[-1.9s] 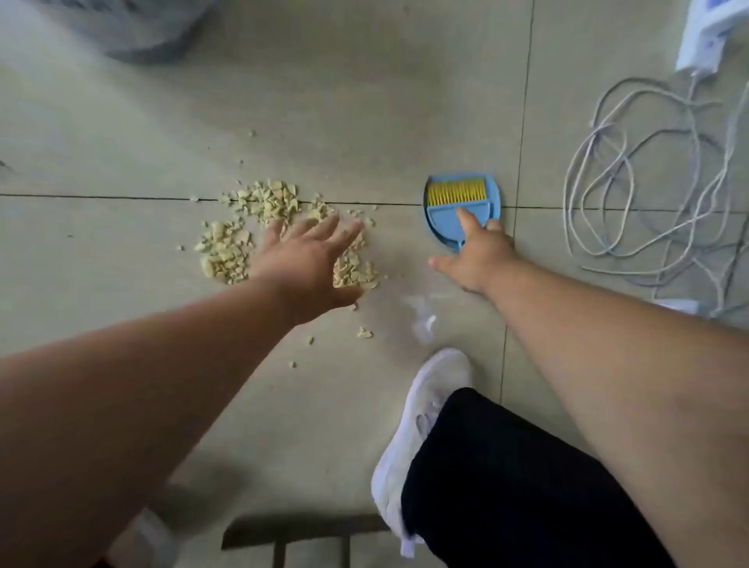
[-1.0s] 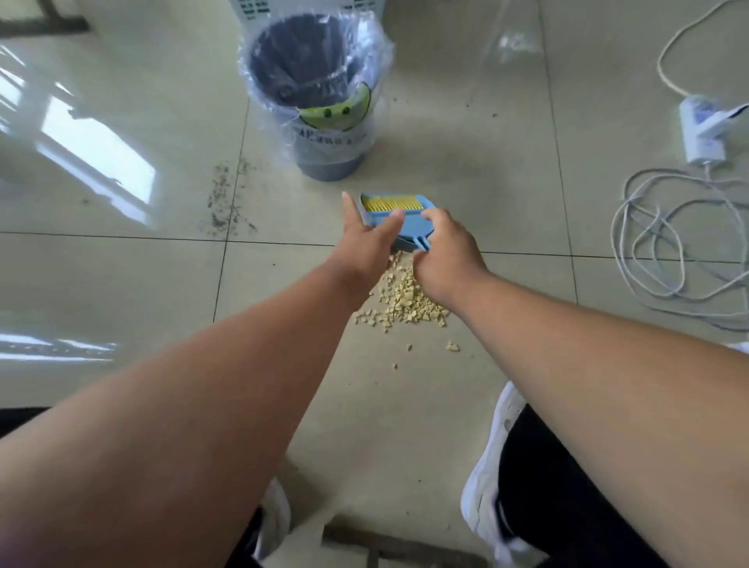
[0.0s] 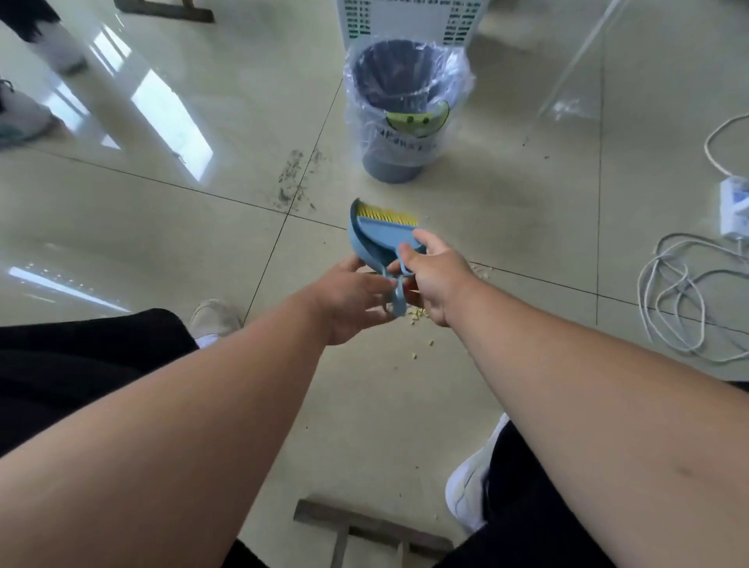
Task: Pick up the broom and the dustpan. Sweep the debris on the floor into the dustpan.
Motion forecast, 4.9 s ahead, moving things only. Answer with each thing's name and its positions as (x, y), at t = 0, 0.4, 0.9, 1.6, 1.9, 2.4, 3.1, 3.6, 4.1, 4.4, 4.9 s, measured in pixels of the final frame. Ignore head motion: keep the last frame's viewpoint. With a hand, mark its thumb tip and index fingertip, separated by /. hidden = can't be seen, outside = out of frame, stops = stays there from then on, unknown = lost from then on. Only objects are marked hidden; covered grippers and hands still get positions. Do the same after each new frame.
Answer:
small blue dustpan: (370, 240) (341, 299) (341, 333) (348, 313) (345, 311) (342, 300) (326, 284) (333, 261) (347, 253) (353, 245) (367, 237)
small blue hand broom with yellow bristles: (387, 227) (407, 297) (410, 348) (427, 298) (384, 316) (419, 291) (389, 263) (393, 244) (422, 247) (425, 229) (437, 218)
left hand: (394, 289)/(397, 261) (315, 318)/(326, 320) (308, 342)/(312, 349) (316, 321)/(311, 332) (315, 320)/(312, 334) (309, 311)/(308, 319) (295, 287)/(287, 299) (301, 271)/(299, 282) (317, 263)/(314, 274) (323, 257)/(321, 269) (339, 246)/(334, 258)
right hand: (398, 249)/(412, 234) (422, 313)/(432, 313) (425, 335)/(426, 333) (444, 286)/(447, 287) (403, 310)/(404, 313) (438, 285)/(438, 287) (407, 263)/(406, 266) (413, 251)/(412, 251) (438, 257)/(437, 261) (440, 243)/(439, 244) (446, 231)/(444, 235)

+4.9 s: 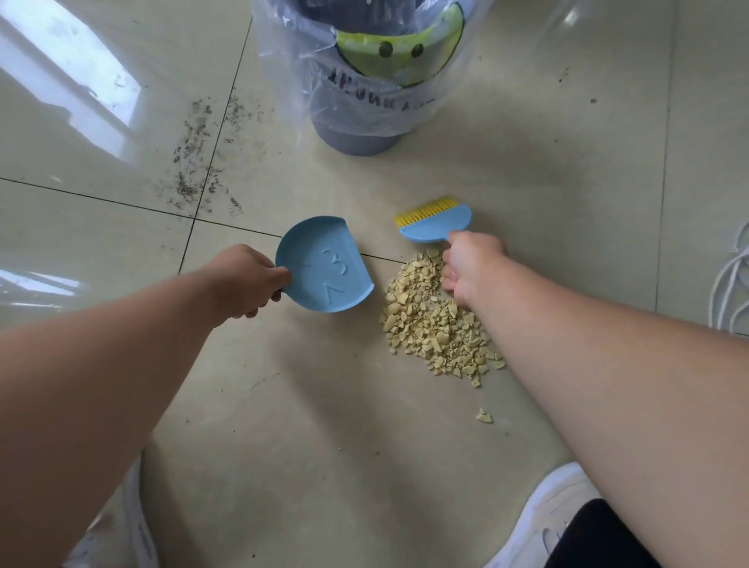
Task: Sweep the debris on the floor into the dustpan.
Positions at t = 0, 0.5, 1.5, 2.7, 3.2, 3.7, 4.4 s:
small blue dustpan: (323, 265) (313, 315) (303, 328) (322, 313) (331, 316) (334, 325) (343, 334)
small blue hand broom with yellow bristles: (433, 220) (457, 297) (399, 304) (532, 287) (388, 314) (479, 292) (390, 318)
pile of pale yellow debris flakes: (435, 319) (435, 347) (423, 343) (444, 339) (458, 348) (425, 350) (375, 368)
left hand: (277, 281)/(271, 301) (264, 335)/(259, 355) (254, 334)/(245, 358) (266, 319)/(257, 330) (281, 323)/(271, 333) (289, 328)/(283, 334) (295, 335)/(291, 338)
right hand: (449, 242)/(444, 244) (475, 318)/(470, 320) (420, 319)/(417, 310) (549, 312)/(548, 306) (403, 347)/(390, 323) (500, 323)/(496, 307) (416, 359)/(403, 334)

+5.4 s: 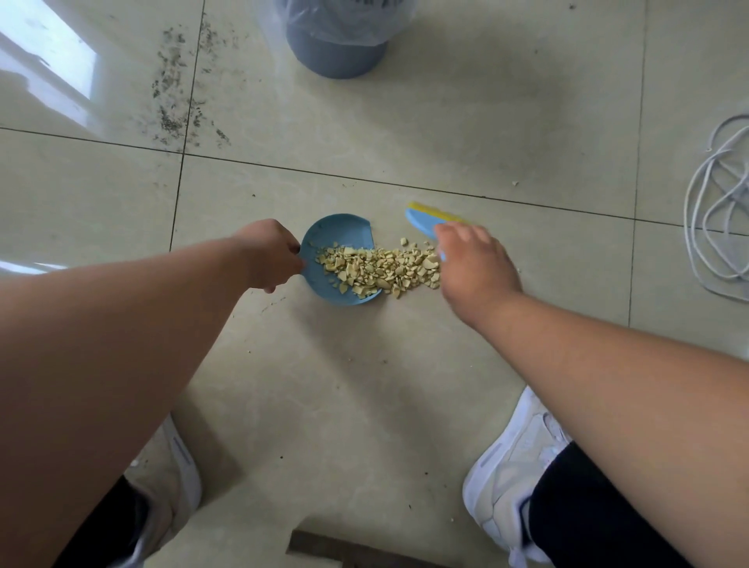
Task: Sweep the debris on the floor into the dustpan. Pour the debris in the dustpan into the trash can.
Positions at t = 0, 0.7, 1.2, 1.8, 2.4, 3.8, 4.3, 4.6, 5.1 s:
small blue dustpan: (341, 260) (343, 267) (350, 227) (407, 65) outside outside outside outside hidden
small blue hand broom with yellow bristles: (432, 220) (357, 260) (376, 217) outside outside outside outside outside hidden
pile of pale yellow debris flakes: (380, 268) (374, 273) (368, 236) (398, 115) (344, 15) (427, 268) stops
left hand: (295, 261)/(291, 268) (305, 275)/(303, 282) (313, 244)/(302, 262) (320, 109)/(315, 128) outside outside outside outside unknown
right hand: (451, 254)/(442, 237) (382, 289)/(364, 269) (393, 225)/(386, 217) outside unknown

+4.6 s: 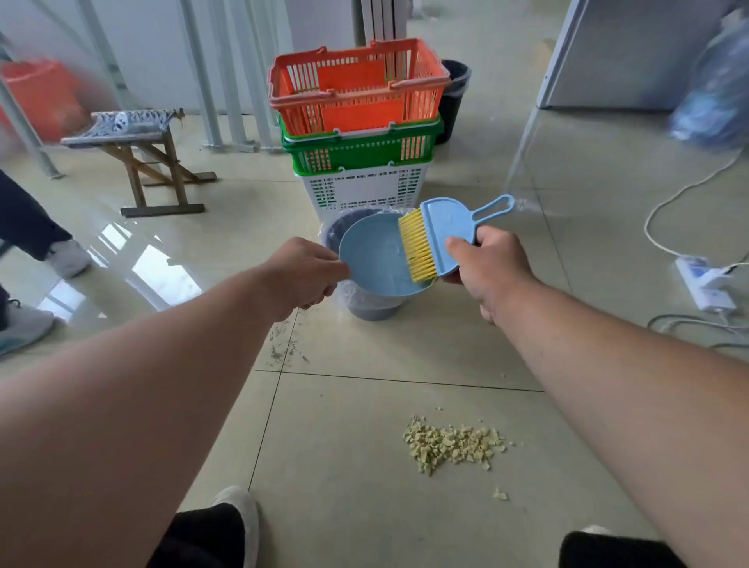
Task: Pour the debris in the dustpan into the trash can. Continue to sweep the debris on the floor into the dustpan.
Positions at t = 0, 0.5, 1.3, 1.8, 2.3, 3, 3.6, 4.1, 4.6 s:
small blue dustpan: (382, 254) (399, 302) (398, 381) (375, 438) (366, 461) (367, 466) (367, 465) (370, 463) (360, 475)
small blue hand broom with yellow bristles: (437, 238) (456, 286) (499, 371) (497, 446) (532, 408) (493, 410) (513, 374) (434, 416) (541, 413)
left hand: (345, 277)/(336, 288) (344, 323)/(340, 340) (361, 419)/(356, 433) (341, 456)/(346, 472) (331, 472)/(330, 478) (328, 469)/(326, 472) (325, 475)/(326, 485) (329, 471)/(328, 478) (311, 494)/(310, 502)
right hand: (447, 241)/(442, 245) (479, 288)/(472, 291) (519, 383)/(513, 375) (508, 422)/(527, 457) (539, 416)/(538, 434) (503, 417)/(502, 424) (520, 392)/(516, 391) (451, 441)/(443, 428) (546, 432)/(543, 425)

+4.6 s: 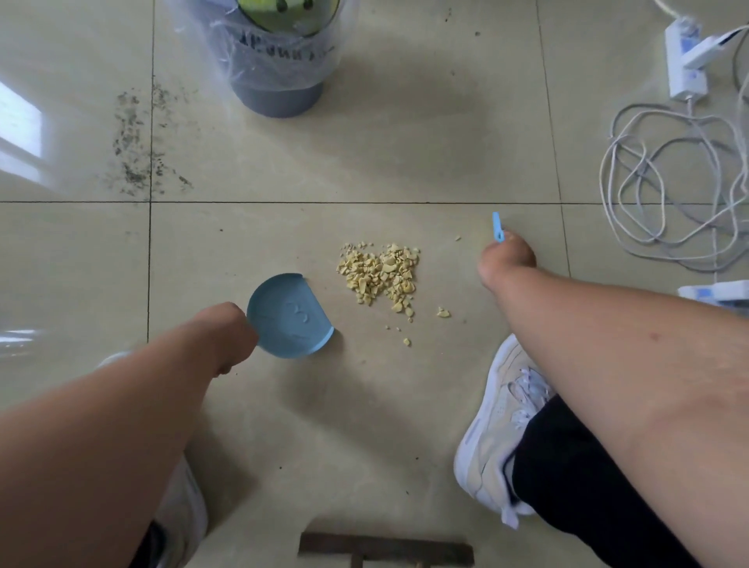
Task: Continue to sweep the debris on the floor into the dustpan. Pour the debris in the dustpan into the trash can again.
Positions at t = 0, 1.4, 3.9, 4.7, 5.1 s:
small blue dustpan: (289, 316) (300, 311) (306, 306) (306, 246) (273, 128)
small blue hand broom with yellow bristles: (497, 227) (408, 275) (360, 260) (352, 218) (358, 65)
pile of pale yellow debris flakes: (380, 274) (373, 277) (333, 292) (336, 225) (322, 126)
left hand: (231, 345)/(232, 352) (251, 328)/(252, 340) (257, 326)/(261, 339) (251, 273)/(252, 292) (181, 170)/(175, 202)
right hand: (501, 248)/(497, 240) (412, 290)/(409, 291) (377, 264)/(386, 280) (371, 191)/(390, 222) outside/(423, 66)

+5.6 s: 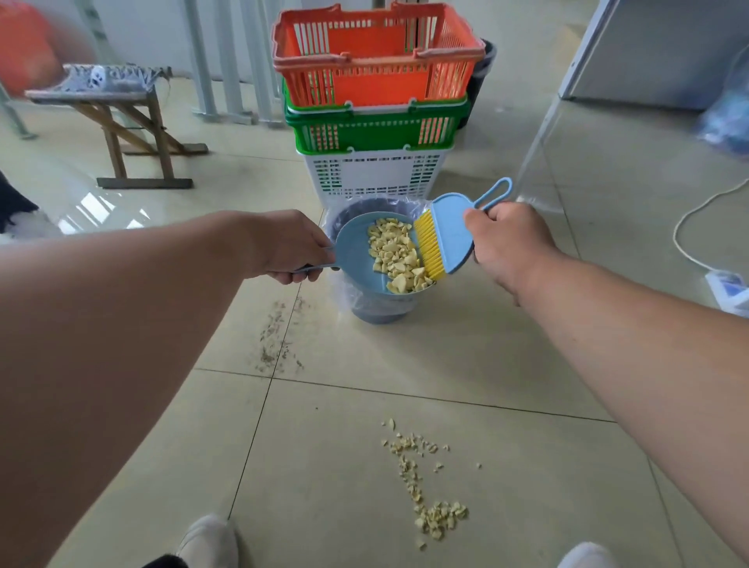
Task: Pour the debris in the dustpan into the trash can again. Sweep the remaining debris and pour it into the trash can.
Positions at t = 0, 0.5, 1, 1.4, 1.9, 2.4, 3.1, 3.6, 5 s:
small blue dustpan: (382, 254) (368, 232) (363, 227) (353, 219) (350, 227) (358, 230) (364, 249) (364, 431) (361, 539)
small blue hand broom with yellow bristles: (446, 235) (415, 226) (421, 214) (376, 229) (388, 216) (414, 224) (424, 239) (426, 407) (457, 502)
pile of pale yellow debris flakes: (397, 254) (381, 246) (373, 245) (390, 332) (417, 471) (417, 471) (417, 471) (417, 471) (416, 452)
left hand: (331, 263)/(327, 280) (327, 229)/(314, 244) (326, 221)/(312, 235) (324, 219)/(310, 231) (312, 221)/(294, 234) (318, 224)/(304, 237) (308, 259)/(296, 277) (309, 467)/(307, 499) (308, 555)/(310, 565)
right hand: (471, 209)/(473, 240) (432, 208)/(427, 229) (434, 199)/(433, 217) (398, 218)/(394, 235) (411, 211)/(403, 223) (432, 215)/(424, 230) (450, 227)/(443, 243) (454, 419)/(452, 426) (470, 486)/(479, 493)

